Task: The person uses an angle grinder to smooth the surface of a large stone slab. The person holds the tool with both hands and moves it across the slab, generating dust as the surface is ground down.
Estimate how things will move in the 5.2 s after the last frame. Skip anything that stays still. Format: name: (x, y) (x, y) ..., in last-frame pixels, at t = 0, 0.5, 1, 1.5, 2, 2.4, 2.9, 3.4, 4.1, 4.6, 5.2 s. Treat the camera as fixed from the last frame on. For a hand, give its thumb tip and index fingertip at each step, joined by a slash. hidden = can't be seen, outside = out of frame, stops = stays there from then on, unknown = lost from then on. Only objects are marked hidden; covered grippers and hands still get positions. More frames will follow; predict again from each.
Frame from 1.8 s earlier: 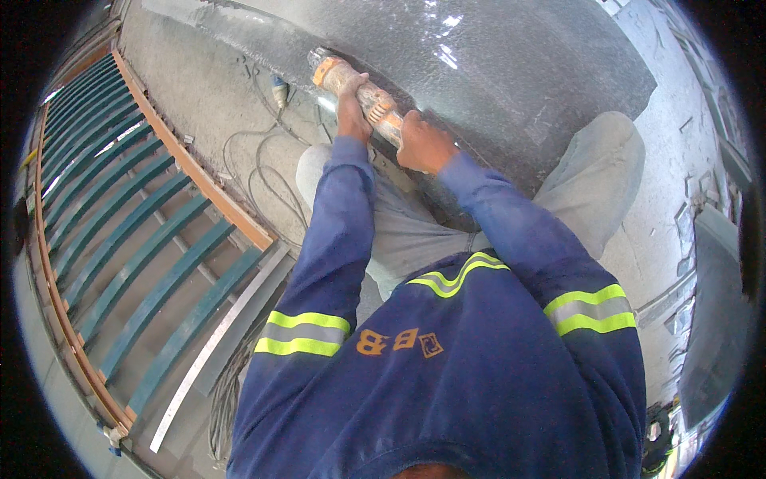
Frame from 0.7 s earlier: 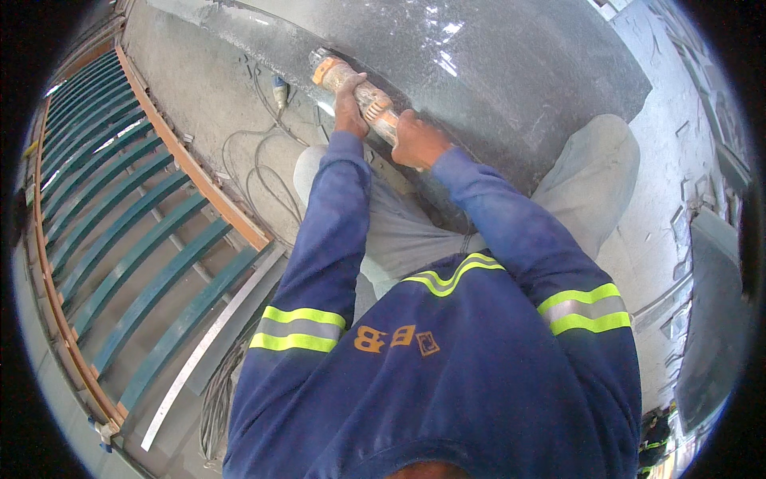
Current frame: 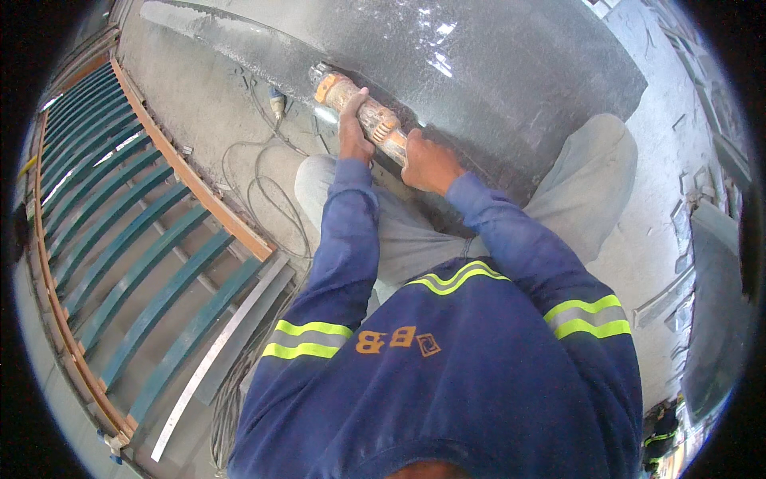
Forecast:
orange dusty angle grinder: (372, 117) (373, 118) (376, 120) (372, 117) (375, 119) (371, 117) (382, 125) (377, 119) (377, 119) (389, 131) (375, 118)
left hand: (361, 93)/(367, 96) (362, 90)/(364, 95) (364, 93)/(366, 95) (362, 90)/(363, 93) (363, 92)/(366, 95) (358, 88)/(362, 92) (370, 97)/(372, 99) (365, 91)/(370, 95) (367, 91)/(367, 92) (376, 101)/(380, 106) (365, 90)/(367, 91)
right hand: (414, 164)/(419, 147) (414, 165)/(421, 146) (414, 168)/(421, 147) (410, 166)/(416, 146) (415, 167)/(421, 149) (411, 162)/(414, 145) (423, 174)/(429, 156) (417, 167)/(420, 148) (418, 165)/(422, 146) (430, 182)/(436, 164) (414, 167)/(420, 142)

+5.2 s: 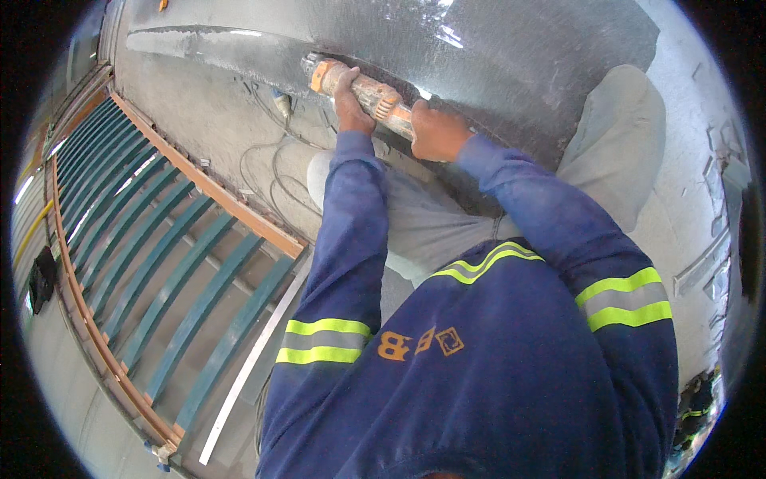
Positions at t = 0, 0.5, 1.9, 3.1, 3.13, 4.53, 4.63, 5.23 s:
orange dusty angle grinder: (372, 97) (390, 108) (380, 99) (379, 101) (382, 102) (376, 97) (376, 98) (382, 103)
left hand: (356, 70)/(359, 71) (372, 79)/(375, 80) (360, 73)/(363, 73) (356, 70)/(364, 72) (357, 71)/(365, 73) (352, 67)/(358, 68) (351, 68)/(356, 68) (358, 72)/(364, 72)
right hand: (423, 141)/(426, 113) (446, 155)/(449, 134) (436, 142)/(439, 123) (435, 147)/(438, 125) (437, 149)/(441, 127) (432, 142)/(436, 119) (431, 143)/(434, 120) (439, 151)/(443, 129)

